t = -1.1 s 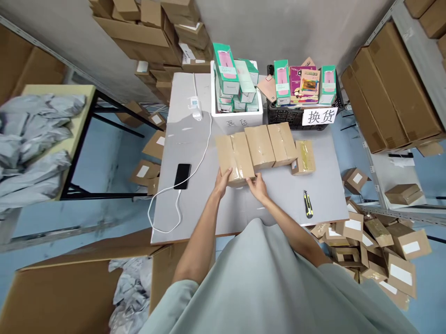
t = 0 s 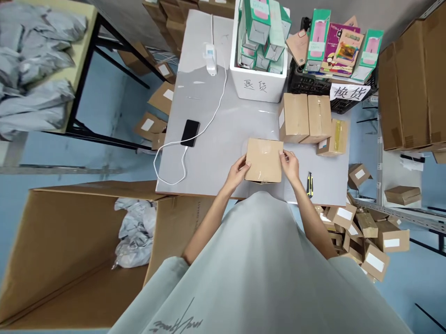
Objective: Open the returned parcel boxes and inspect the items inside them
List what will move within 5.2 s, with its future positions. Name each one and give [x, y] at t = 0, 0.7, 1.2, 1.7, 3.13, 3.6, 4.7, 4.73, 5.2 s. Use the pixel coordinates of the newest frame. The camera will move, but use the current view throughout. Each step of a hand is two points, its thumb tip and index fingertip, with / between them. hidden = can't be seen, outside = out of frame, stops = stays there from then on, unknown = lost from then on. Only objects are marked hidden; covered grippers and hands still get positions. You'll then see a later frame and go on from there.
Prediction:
taped cardboard parcel box: [264, 161] [261, 162] [255, 168] [260, 170] [256, 168] [256, 167] [260, 161] [260, 161] [260, 168]
left hand: [251, 163]/[250, 153] [256, 183]/[246, 164] [250, 165]/[229, 153] [250, 166]/[243, 149] [229, 181]/[232, 179] [232, 152]/[233, 154] [241, 159]/[237, 149] [241, 158]/[236, 148] [237, 179]/[236, 174]
right hand: [280, 151]/[278, 152] [266, 185]/[275, 166] [256, 157]/[259, 151] [273, 188]/[276, 183] [278, 184]/[277, 187] [278, 158]/[275, 163] [281, 157]/[282, 156] [282, 157]/[282, 156] [278, 182]/[281, 178]

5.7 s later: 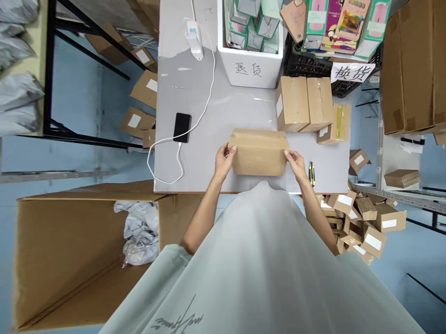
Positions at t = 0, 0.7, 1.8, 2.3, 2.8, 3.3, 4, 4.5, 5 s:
taped cardboard parcel box: [259, 152] [262, 158] [252, 160] [284, 154] [282, 151] [268, 145] [265, 161] stops
yellow and black utility knife: [311, 173] [311, 173] [311, 173] [311, 173] [311, 173] [311, 173] [311, 173] [307, 175] [300, 154]
left hand: [235, 148]/[233, 143] [241, 165]/[237, 160] [221, 165]/[220, 168] [275, 173]/[274, 164] [278, 164]/[277, 157] [246, 163]/[241, 155] [241, 172]/[238, 171] [246, 175]/[233, 156] [243, 168]/[241, 156]
right hand: [285, 152]/[283, 152] [286, 168]/[285, 166] [266, 178]/[267, 168] unknown

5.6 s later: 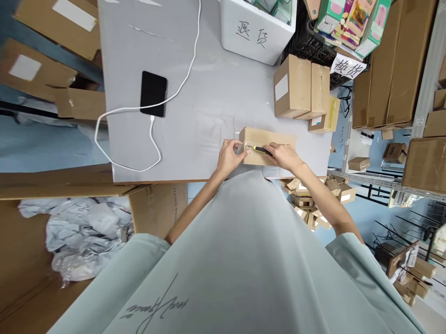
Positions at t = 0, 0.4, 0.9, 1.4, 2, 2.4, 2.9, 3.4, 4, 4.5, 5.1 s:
yellow and black utility knife: [263, 150] [262, 148] [258, 147] [291, 151] [299, 154] [296, 155] [299, 157] [297, 158] [297, 160] [297, 164] [293, 156]
left hand: [247, 152]/[242, 145] [249, 152]/[241, 140] [243, 144]/[237, 139] [238, 145]/[232, 137] [262, 147]/[255, 128] [278, 154]/[281, 139] [283, 148]/[277, 134] [282, 151]/[273, 137] stops
right hand: [266, 155]/[263, 149] [265, 152]/[263, 147] [264, 149]/[261, 148] [297, 152]/[292, 151] [301, 156]/[295, 153] [295, 158]/[288, 153] [295, 157]/[289, 155] [294, 156]/[286, 151] [295, 157]/[286, 152] [294, 162]/[286, 157] [293, 156]/[286, 152]

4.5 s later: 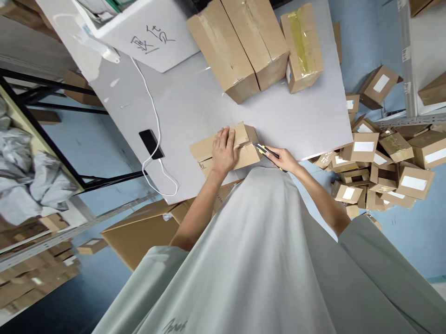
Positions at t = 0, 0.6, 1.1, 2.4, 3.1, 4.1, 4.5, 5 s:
taped cardboard parcel box: [226, 150] [226, 151] [225, 152] [213, 149] [214, 151] [218, 140] stops
yellow and black utility knife: [269, 154] [263, 144] [283, 133] hidden [284, 138] stops
flat brown square panel: hidden hidden hidden [202, 151] [202, 151] [202, 151] [214, 136] [210, 133]
white foam wrapping sheet: hidden hidden hidden [202, 151] [202, 151] [202, 151] [216, 137] [212, 134]
left hand: [240, 144]/[234, 130] [239, 144]/[235, 130] [241, 144]/[236, 129] [172, 128]/[173, 124] [215, 170]/[211, 166] [212, 165]/[218, 167] [222, 144]/[225, 136] [213, 142]/[225, 125]
right hand: [264, 153]/[261, 147] [261, 145]/[259, 139] [267, 143]/[266, 133] [248, 125]/[243, 125] [224, 139]/[220, 123] [252, 125]/[258, 115] [244, 142]/[246, 130] [245, 141]/[246, 131]

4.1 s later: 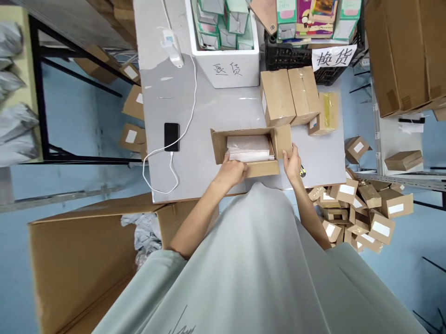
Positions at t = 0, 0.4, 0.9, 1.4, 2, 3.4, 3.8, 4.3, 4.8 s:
taped cardboard parcel box: [252, 153] [250, 154] [247, 152] [247, 152] [256, 154] [314, 172] [327, 171] [341, 165] [337, 166]
flat brown square panel: [249, 148] [252, 149] [247, 146] [246, 145] [116, 119] [219, 162] stops
white foam wrapping sheet: [249, 148] [253, 150] [249, 147] [247, 147] [140, 134] [218, 165] stops
left hand: [241, 172]/[245, 175] [253, 157]/[255, 151] [245, 154]/[257, 143] [247, 154]/[257, 142] [130, 137]/[121, 119] [298, 160]/[299, 151] [316, 163]/[315, 151] [240, 157]/[234, 150] [215, 171]/[204, 167]
right hand: [284, 150]/[289, 144] [273, 160]/[275, 152] [272, 160]/[273, 152] [271, 159]/[273, 153] [274, 156]/[276, 150] [332, 190]/[331, 187] [340, 187]/[340, 185] [306, 162]/[304, 157] [236, 167]/[237, 165]

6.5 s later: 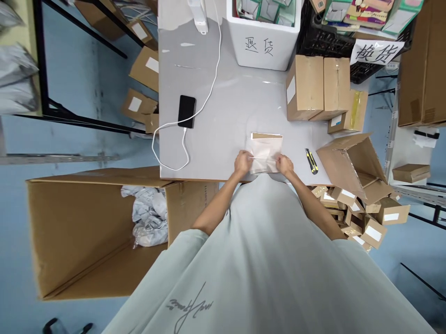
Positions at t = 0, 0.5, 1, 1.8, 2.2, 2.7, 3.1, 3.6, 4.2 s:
flat brown square panel: [266, 152] [266, 153] [268, 153] [261, 146] [272, 147] [273, 152] [274, 150] [256, 139] [244, 145]
white foam wrapping sheet: [265, 157] [247, 155] [247, 155] [239, 154] [238, 156] [238, 157] [242, 152] [291, 151] [339, 152]
left hand: [251, 159]/[251, 156] [227, 153]/[225, 143] [259, 156]/[255, 158] [265, 153]/[260, 151] [267, 159]/[265, 153] [266, 159]/[262, 158] [268, 154]/[263, 153] [249, 144]/[247, 146] [240, 152]/[232, 149]
right hand: [278, 161]/[276, 161] [263, 165]/[261, 157] [272, 162]/[271, 162] [270, 154]/[268, 156] [280, 151]/[283, 150] [284, 156]/[283, 158] [289, 153]/[285, 159] [318, 153]/[310, 156] [363, 157]/[346, 157]

